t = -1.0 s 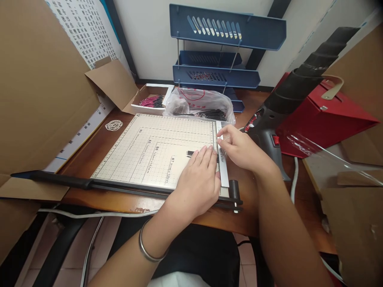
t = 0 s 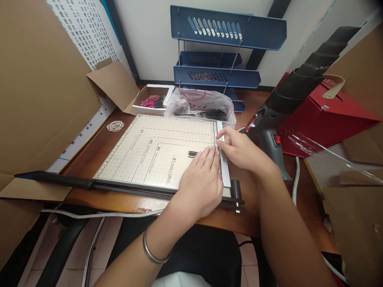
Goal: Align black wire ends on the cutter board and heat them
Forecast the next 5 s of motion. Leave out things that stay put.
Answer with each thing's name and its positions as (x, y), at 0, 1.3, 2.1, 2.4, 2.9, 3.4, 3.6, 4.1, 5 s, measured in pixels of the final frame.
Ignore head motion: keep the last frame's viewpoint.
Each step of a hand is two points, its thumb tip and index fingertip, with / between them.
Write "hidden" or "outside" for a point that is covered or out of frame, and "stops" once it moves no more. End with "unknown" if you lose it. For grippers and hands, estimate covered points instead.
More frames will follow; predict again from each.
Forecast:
bundle of short black wires: (193, 154) (203, 155) (207, 152) (206, 153) (205, 155) stops
left hand: (222, 173)/(219, 152) (218, 180)/(218, 165) (220, 168)/(219, 151) (219, 170)/(219, 152) (221, 181)/(219, 161) (220, 180)/(219, 163) (220, 180)/(219, 160) stops
right hand: (218, 141)/(217, 141) (220, 152)/(218, 155) (220, 145)/(220, 148) (220, 145)/(219, 149) (219, 149)/(218, 151) stops

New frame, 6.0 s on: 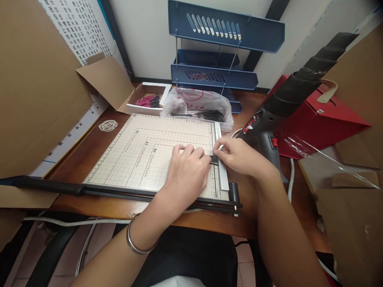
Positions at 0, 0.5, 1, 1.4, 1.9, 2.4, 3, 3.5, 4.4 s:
bundle of short black wires: (212, 159) (213, 159) (213, 159) (213, 159) (202, 158) (197, 158) (195, 157) (193, 157) (197, 157)
left hand: (208, 162)/(206, 167) (207, 162)/(206, 168) (208, 159)/(206, 164) (208, 159)/(207, 164) (192, 159)/(193, 156) (179, 168)/(178, 149) (178, 167)/(179, 150) (182, 170)/(188, 154) (181, 171)/(184, 154)
right hand: (218, 153)/(215, 155) (219, 153)/(217, 156) (219, 154)/(216, 156) (219, 154)/(216, 157) (219, 155)/(215, 157) (193, 166)/(201, 144) (187, 171)/(199, 151) (188, 171)/(196, 151) (189, 171)/(191, 152)

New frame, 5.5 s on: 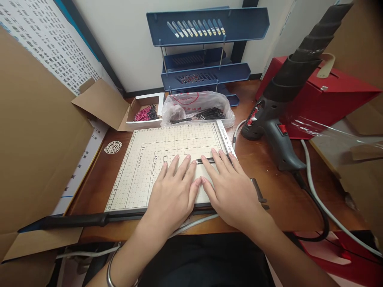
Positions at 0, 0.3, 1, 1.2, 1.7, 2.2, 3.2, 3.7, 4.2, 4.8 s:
left hand: (198, 179)/(196, 162) (197, 179)/(196, 161) (197, 180)/(196, 164) (196, 180)/(197, 166) (196, 180)/(198, 166) (196, 180)/(197, 166) (198, 183)/(196, 164) (199, 178)/(197, 160) (199, 177)/(199, 157) (202, 176)/(205, 156)

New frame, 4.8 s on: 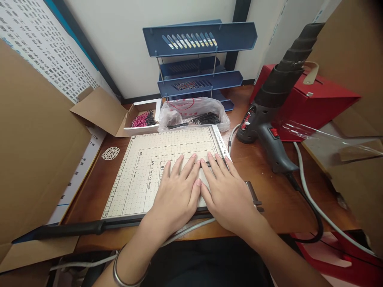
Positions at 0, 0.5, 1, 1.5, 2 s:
black heat gun: (269, 100) (269, 100) (269, 102) (269, 99) (274, 91)
left hand: (199, 180)/(201, 161) (202, 182)/(202, 160) (204, 142)/(201, 144) (203, 135)/(199, 144) (214, 152)/(208, 152)
right hand: (201, 181)/(201, 159) (231, 168)/(234, 142) (267, 148)/(273, 128) (261, 135)/(268, 125) (293, 90)/(256, 90)

